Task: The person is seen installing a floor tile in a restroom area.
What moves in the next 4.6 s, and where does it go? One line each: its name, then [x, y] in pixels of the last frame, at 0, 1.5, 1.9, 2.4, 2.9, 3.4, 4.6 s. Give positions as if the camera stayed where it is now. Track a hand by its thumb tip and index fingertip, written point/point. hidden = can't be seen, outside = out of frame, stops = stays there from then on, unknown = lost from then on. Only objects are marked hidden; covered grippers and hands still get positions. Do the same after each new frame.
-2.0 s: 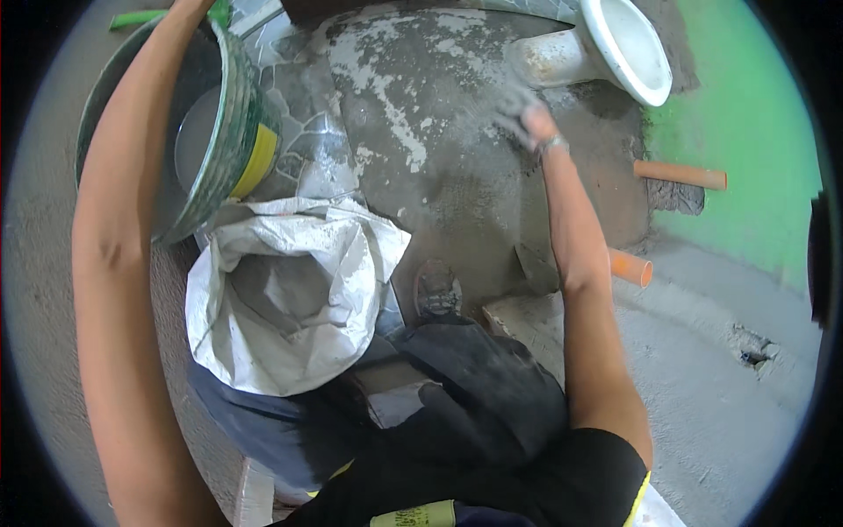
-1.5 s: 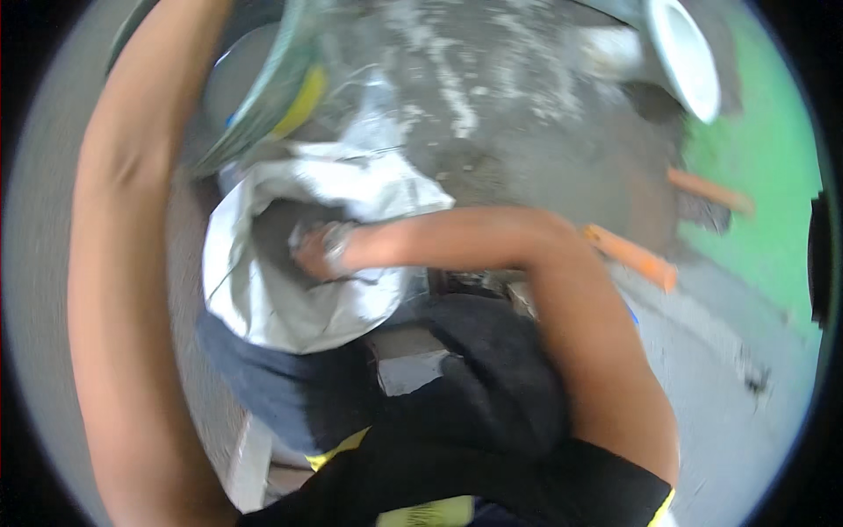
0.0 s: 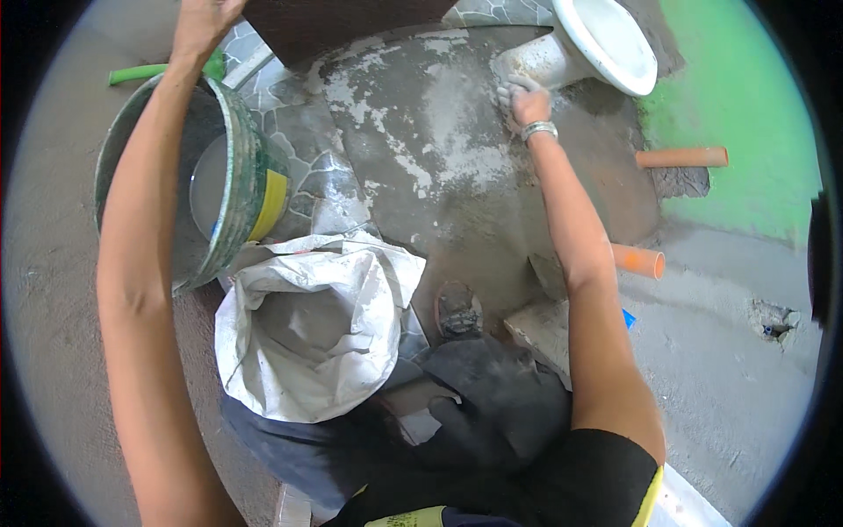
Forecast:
stone-pattern floor tile: [336, 21] [336, 19] [318, 35] [327, 25] [341, 10] [330, 10] [326, 24]
blue sponge: hidden hidden [187, 213] [351, 101] [439, 87] [351, 67] [152, 58]
left hand: outside [216, 183]/[205, 183] [213, 181]/[211, 172] [400, 95]/[375, 71] [452, 73]/[440, 75] [365, 64]/[354, 66] [219, 18]/outside
right hand: [505, 87]/[504, 74] outside outside outside outside outside outside

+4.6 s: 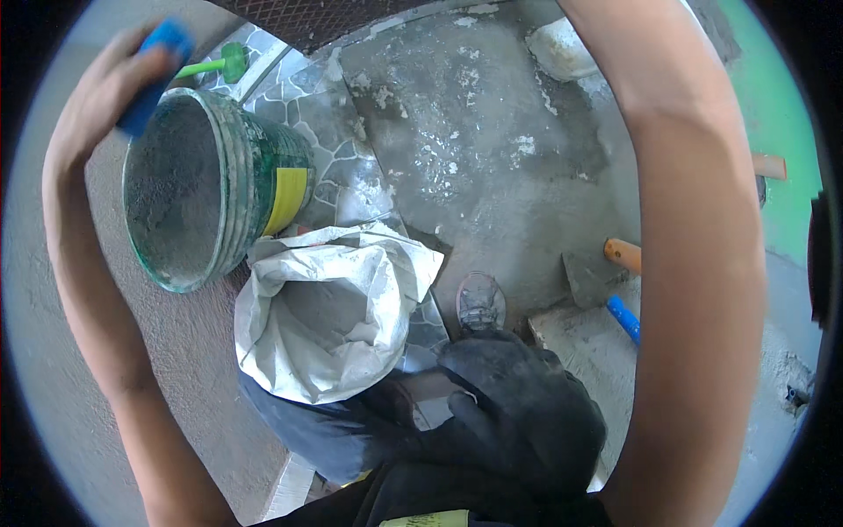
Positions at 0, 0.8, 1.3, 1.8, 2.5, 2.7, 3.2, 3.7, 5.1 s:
stone-pattern floor tile: [323, 17] [316, 29] [346, 27] [350, 19] [357, 7] outside outside outside outside
blue sponge: [154, 79] [206, 165] [238, 208] [238, 208] [238, 208] [238, 208] [238, 208] [238, 208] hidden
blue-handled trowel: [610, 299] [610, 299] [610, 299] [623, 207] [403, 128] [370, 115] [369, 83] [398, 66] [476, 43]
left hand: [185, 52]/[184, 25] outside outside unknown
right hand: outside [524, 85]/[528, 72] [612, 287]/[623, 277] [631, 232]/[631, 228] [397, 141]/[412, 136] [364, 117]/[385, 119] [352, 85]/[371, 98] [387, 68]/[403, 81] [463, 39]/[471, 54]

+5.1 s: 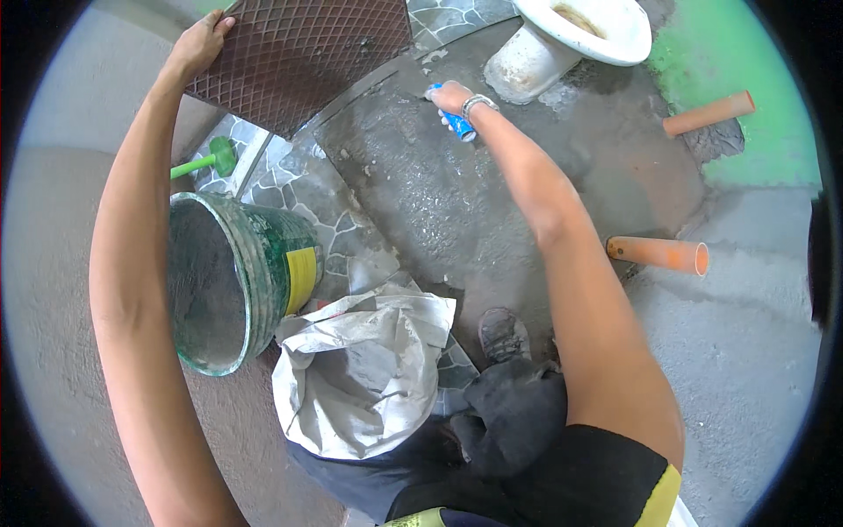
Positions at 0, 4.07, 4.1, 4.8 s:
stone-pattern floor tile: [306, 53] [313, 93] [317, 90] [387, 123]
blue-handled trowel: [436, 92] [659, 324] stops
left hand: [229, 15]/[214, 7] [249, 44]/[242, 48] [251, 49]/[245, 54] [337, 169]/[310, 163]
right hand: [423, 92]/[434, 105] [457, 69]/[461, 65] [437, 46]/[441, 50] [473, 103]/[466, 107]

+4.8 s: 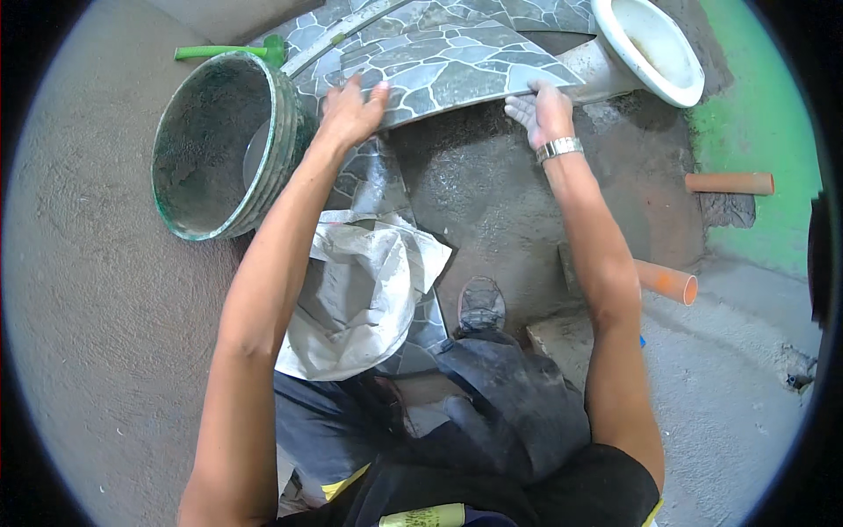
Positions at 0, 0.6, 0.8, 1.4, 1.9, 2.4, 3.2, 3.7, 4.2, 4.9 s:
stone-pattern floor tile: [450, 66] [468, 103] [473, 110] [469, 108] stops
green rubber mallet: [241, 51] [241, 51] [241, 51] [241, 51] [241, 51] [241, 51] [241, 51] [241, 51] [248, 51] outside
left hand: [389, 87]/[363, 77] [383, 142]/[388, 149] [395, 147]/[401, 152] [392, 148]/[398, 150] [392, 150]/[397, 150] [404, 144]/[390, 123] [403, 159]/[399, 124] [414, 55]/[416, 45] [201, 52]/[204, 49] [235, 2]/[221, 5]
right hand: [532, 79]/[523, 81] [543, 153]/[538, 150] [553, 162]/[546, 162] [546, 163]/[540, 161] [545, 162]/[537, 162] [538, 163]/[535, 166] [521, 142]/[527, 142] [458, 127]/[461, 122] [433, 130]/[440, 124] [423, 135]/[433, 129]

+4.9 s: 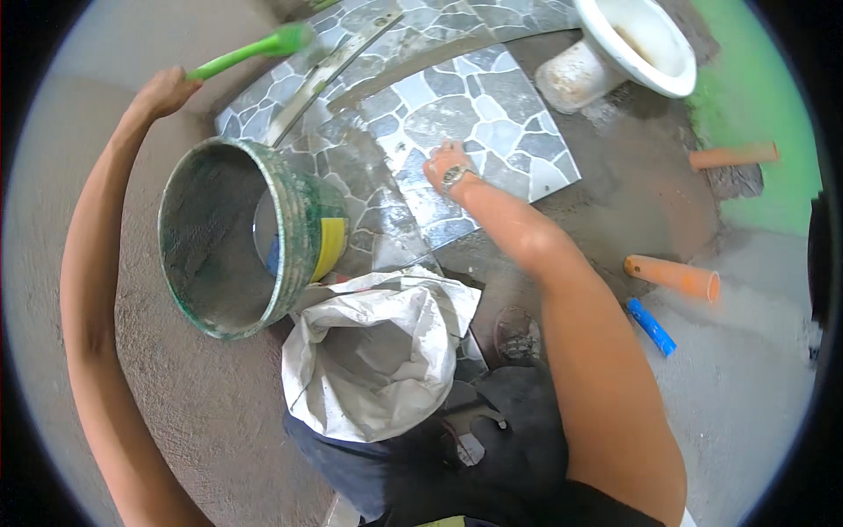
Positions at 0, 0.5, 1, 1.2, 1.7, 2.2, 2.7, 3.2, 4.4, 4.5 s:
green rubber mallet: [250, 51] [509, 110] [524, 138] [521, 139] [486, 119] [487, 121] [450, 122] [439, 137] [489, 141] [491, 143]
left hand: [203, 76]/[189, 81] [504, 168]/[498, 180] [447, 172]/[444, 122] stops
right hand: [428, 175]/[436, 166] [500, 117]/[497, 129] [527, 155]/[523, 170] [515, 147]/[501, 167] [484, 137]/[482, 157] [495, 148]/[507, 167] [463, 148]/[477, 163] [457, 157]/[467, 170] [503, 178]/[512, 186] [503, 176]/[508, 191]

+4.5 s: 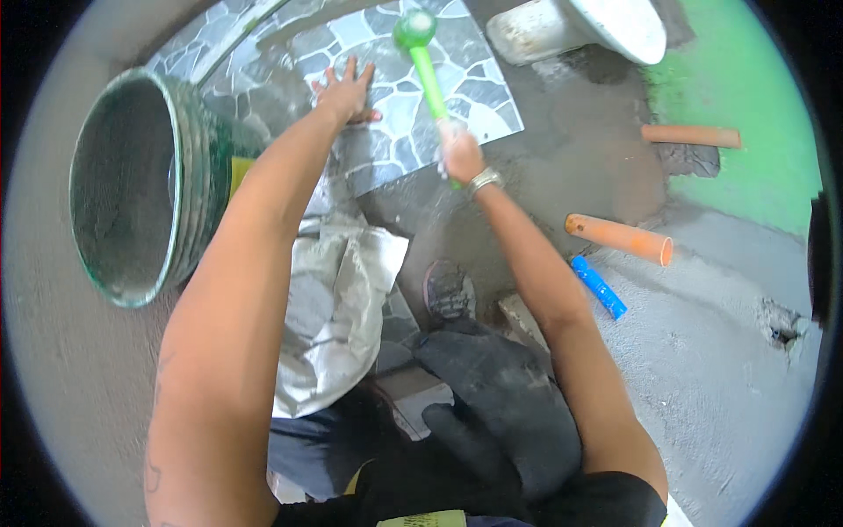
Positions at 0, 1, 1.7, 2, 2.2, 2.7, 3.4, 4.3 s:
green rubber mallet: [429, 86] [433, 75] [403, 62] [408, 56] [419, 59] [445, 127] [419, 169] [415, 169]
right hand: [439, 119]/[443, 137] [436, 103]/[440, 125] [407, 89]/[417, 103] [415, 84]/[418, 99] [425, 84]/[428, 106] [441, 172]/[443, 177] [434, 194]/[443, 213] [429, 196]/[436, 219]

